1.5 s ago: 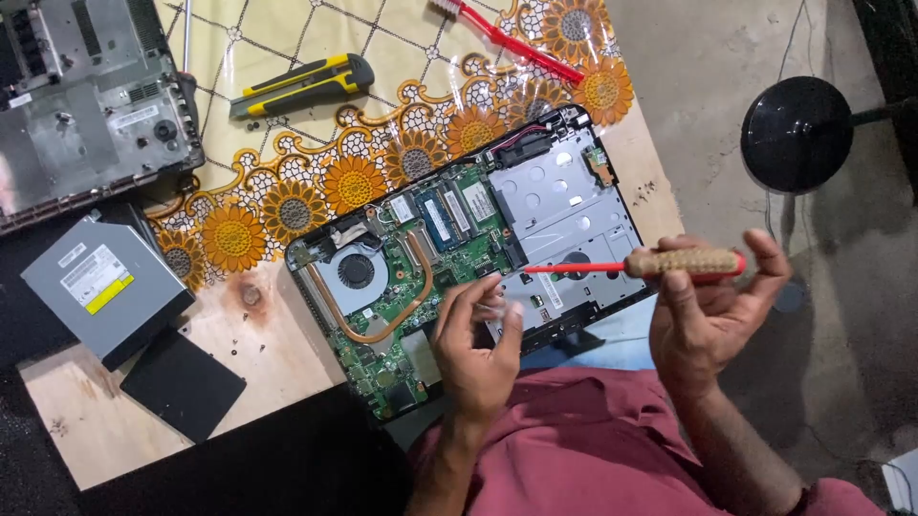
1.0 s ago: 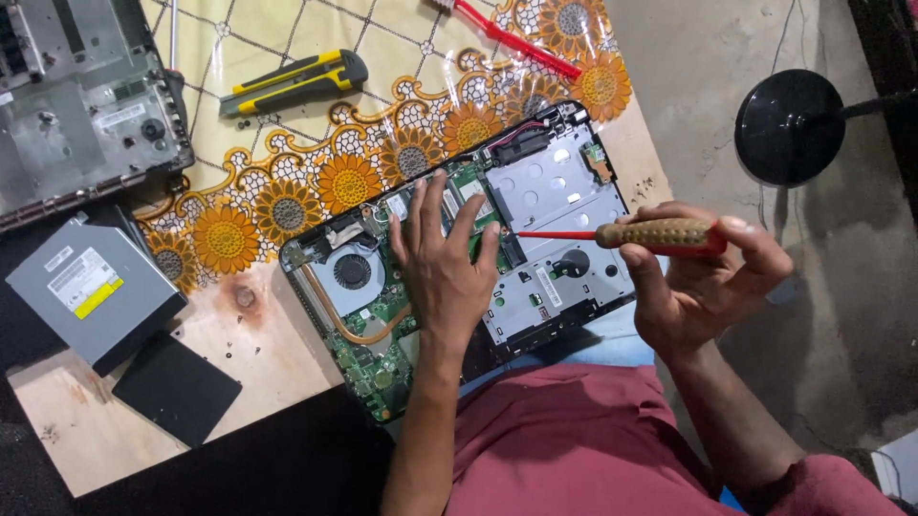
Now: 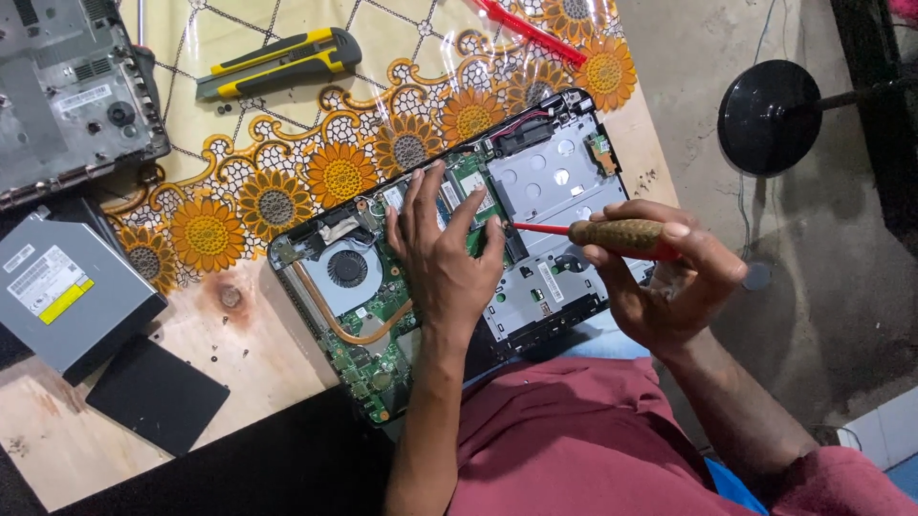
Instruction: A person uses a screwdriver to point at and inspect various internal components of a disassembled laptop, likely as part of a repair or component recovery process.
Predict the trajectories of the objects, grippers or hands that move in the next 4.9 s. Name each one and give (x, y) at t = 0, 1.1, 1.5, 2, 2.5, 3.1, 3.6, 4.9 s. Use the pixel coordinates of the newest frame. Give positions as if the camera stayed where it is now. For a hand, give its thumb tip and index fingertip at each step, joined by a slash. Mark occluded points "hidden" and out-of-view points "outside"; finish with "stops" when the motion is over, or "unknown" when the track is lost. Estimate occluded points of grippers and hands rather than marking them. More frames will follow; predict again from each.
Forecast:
red screwdriver with tan grip: (594, 234) (562, 238) (550, 236) (561, 238) (559, 245) (546, 238) (549, 243) (564, 232)
right hand: (587, 252)/(671, 237) (562, 265)/(608, 251) (559, 279)/(587, 261) (584, 253)/(603, 262) (572, 268)/(613, 268) (540, 258)/(583, 254) (544, 262)/(590, 249) (573, 248)/(623, 226)

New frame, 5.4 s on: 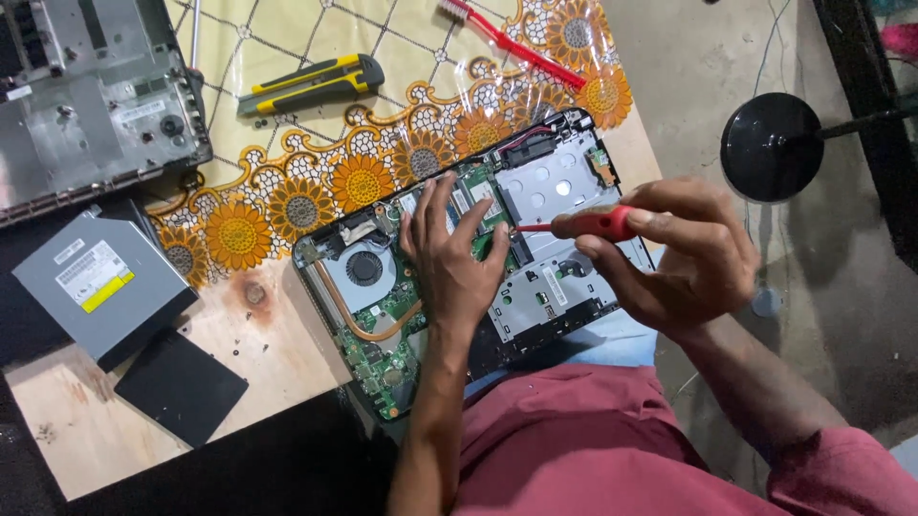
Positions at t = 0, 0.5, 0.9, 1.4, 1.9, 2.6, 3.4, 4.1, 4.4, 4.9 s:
red screwdriver with tan grip: (577, 225) (688, 214) (700, 213) (700, 209) (663, 210) (648, 190) (615, 163) (592, 159) (600, 158) (607, 159)
left hand: (502, 228)/(492, 205) (538, 233)/(525, 220) (542, 231)/(541, 228) (499, 174)/(492, 141) (483, 158)/(482, 155) (477, 180)/(473, 158) (497, 182)/(482, 161) (486, 183)/(475, 152) (467, 182)/(474, 150) (492, 181)/(502, 167)
right hand: (585, 246)/(636, 222) (745, 225)/(816, 209) (757, 218)/(816, 210) (760, 212)/(811, 199) (723, 214)/(769, 194) (719, 192)/(764, 174) (667, 175)/(715, 162) (646, 171)/(691, 152) (656, 170)/(704, 151) (664, 162)/(704, 150)

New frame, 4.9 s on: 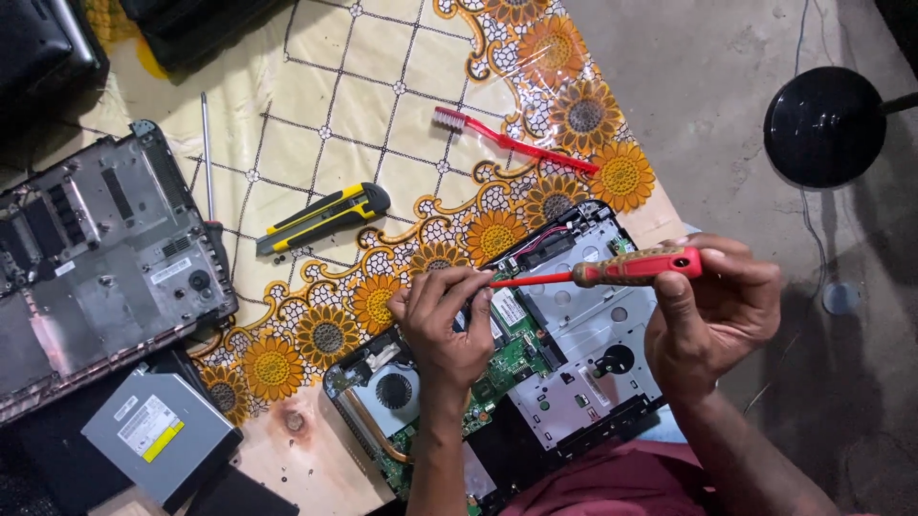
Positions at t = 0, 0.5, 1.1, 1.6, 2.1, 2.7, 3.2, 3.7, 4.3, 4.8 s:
red screwdriver with tan grip: (602, 272) (619, 274) (571, 277) (569, 275) (587, 284) (600, 294) (606, 306) (612, 310) (628, 287) (604, 262)
left hand: (486, 286)/(494, 272) (451, 290)/(457, 264) (451, 306)/(453, 289) (449, 303)/(449, 287) (477, 307)/(470, 281) (483, 310)/(480, 301) (485, 320)/(484, 311) (495, 325)/(494, 319) (476, 308)/(483, 289) (478, 265)/(483, 250)
right hand: (665, 280)/(712, 265) (687, 285)/(738, 270) (617, 289)/(665, 269) (622, 285)/(664, 266) (654, 295)/(702, 270) (671, 304)/(720, 280) (677, 314)/(725, 290) (640, 347)/(724, 287) (643, 296)/(746, 265) (614, 274)/(711, 254)

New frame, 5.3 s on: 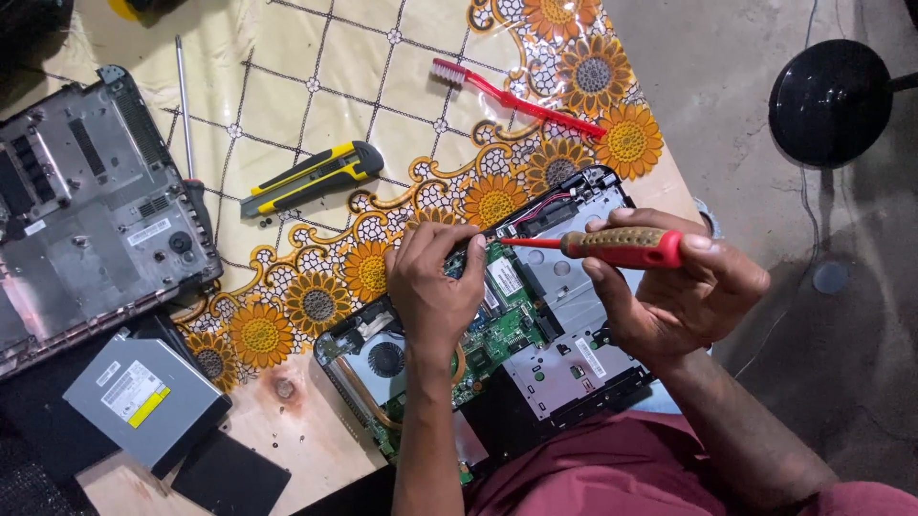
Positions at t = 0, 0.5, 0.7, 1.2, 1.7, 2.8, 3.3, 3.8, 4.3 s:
red screwdriver with tan grip: (592, 245) (582, 242) (579, 240) (536, 261) (516, 260) (483, 283) (479, 293) (478, 297) (496, 293)
right hand: (592, 262)/(688, 246) (583, 257)/(672, 239) (581, 258)/(670, 238) (531, 284)/(584, 274) (533, 295)/(541, 286) (469, 307)/(488, 280) (484, 316)/(497, 319) (492, 319)/(498, 324) (506, 307)/(525, 321)

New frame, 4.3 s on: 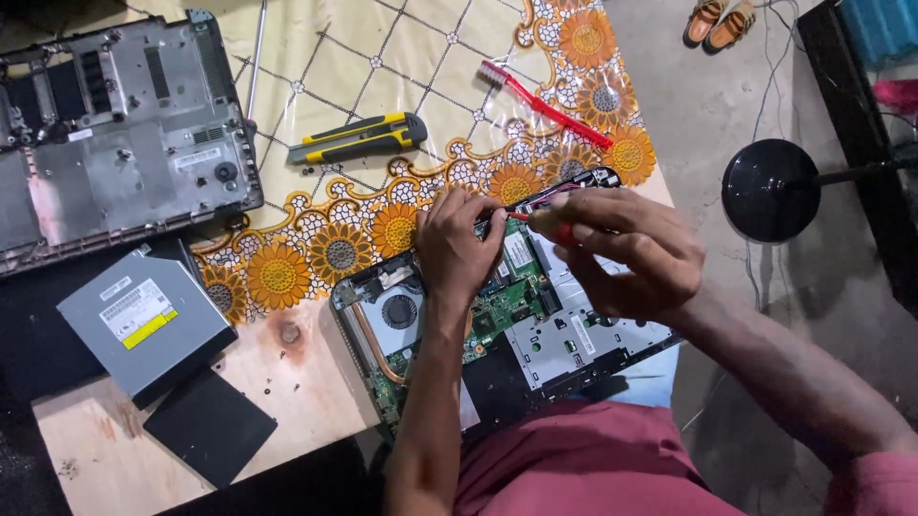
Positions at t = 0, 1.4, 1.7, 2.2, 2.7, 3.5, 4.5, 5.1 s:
red screwdriver with tan grip: (548, 224) (655, 229) (605, 319) (592, 317) (598, 316) hidden hidden hidden
left hand: (497, 212)/(495, 211) (478, 221)/(496, 214) (480, 229)/(496, 210) (489, 225)/(495, 202) (498, 210)/(498, 200) (494, 197)/(498, 192) (492, 203)/(491, 205) (496, 205)/(494, 202)
right hand: (551, 242)/(574, 242) (699, 194)/(710, 173) (542, 254)/(551, 238) (537, 252)/(543, 248) (539, 255)/(542, 249) (520, 207)/(513, 210) (522, 192)/(512, 194) (520, 185)/(504, 184)

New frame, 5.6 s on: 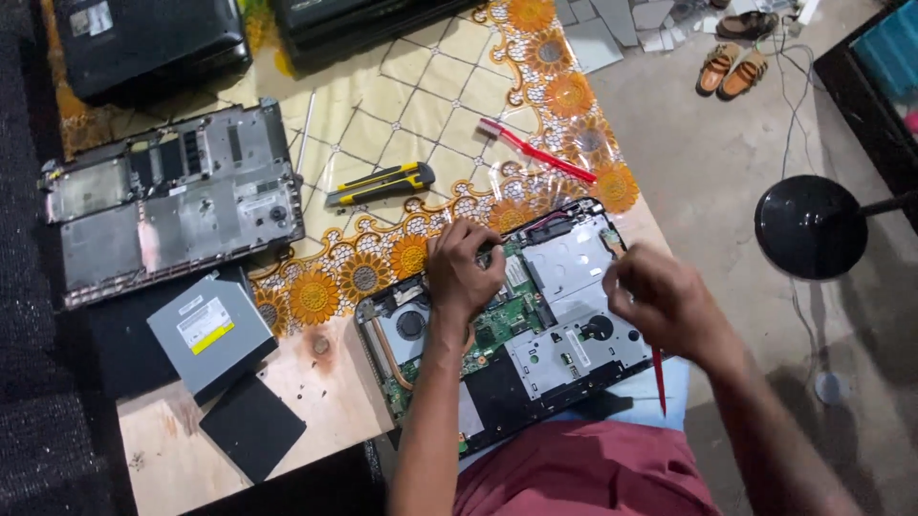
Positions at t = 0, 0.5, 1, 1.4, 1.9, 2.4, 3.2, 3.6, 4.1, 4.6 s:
red screwdriver with tan grip: (654, 345) (687, 429) (702, 434) (711, 435) (680, 420) (603, 428) (573, 418) (570, 402) (557, 419) (555, 435)
left hand: (495, 252)/(498, 244) (504, 252)/(512, 242) (511, 261)/(502, 252) (508, 265)/(501, 254) (513, 283)/(508, 267) (545, 385)/(549, 374) (292, 363)/(287, 354) (297, 366)/(290, 356) (291, 379)/(282, 372) (306, 378)/(303, 369)
right hand: (607, 299)/(610, 293) (624, 384)/(627, 382) (634, 391)/(636, 385) (643, 385)/(645, 381) (633, 366)/(630, 366) (558, 376)/(558, 373) (538, 406)/(533, 375) (537, 411)/(531, 386) (524, 427)/(519, 407) (523, 442)/(517, 424)

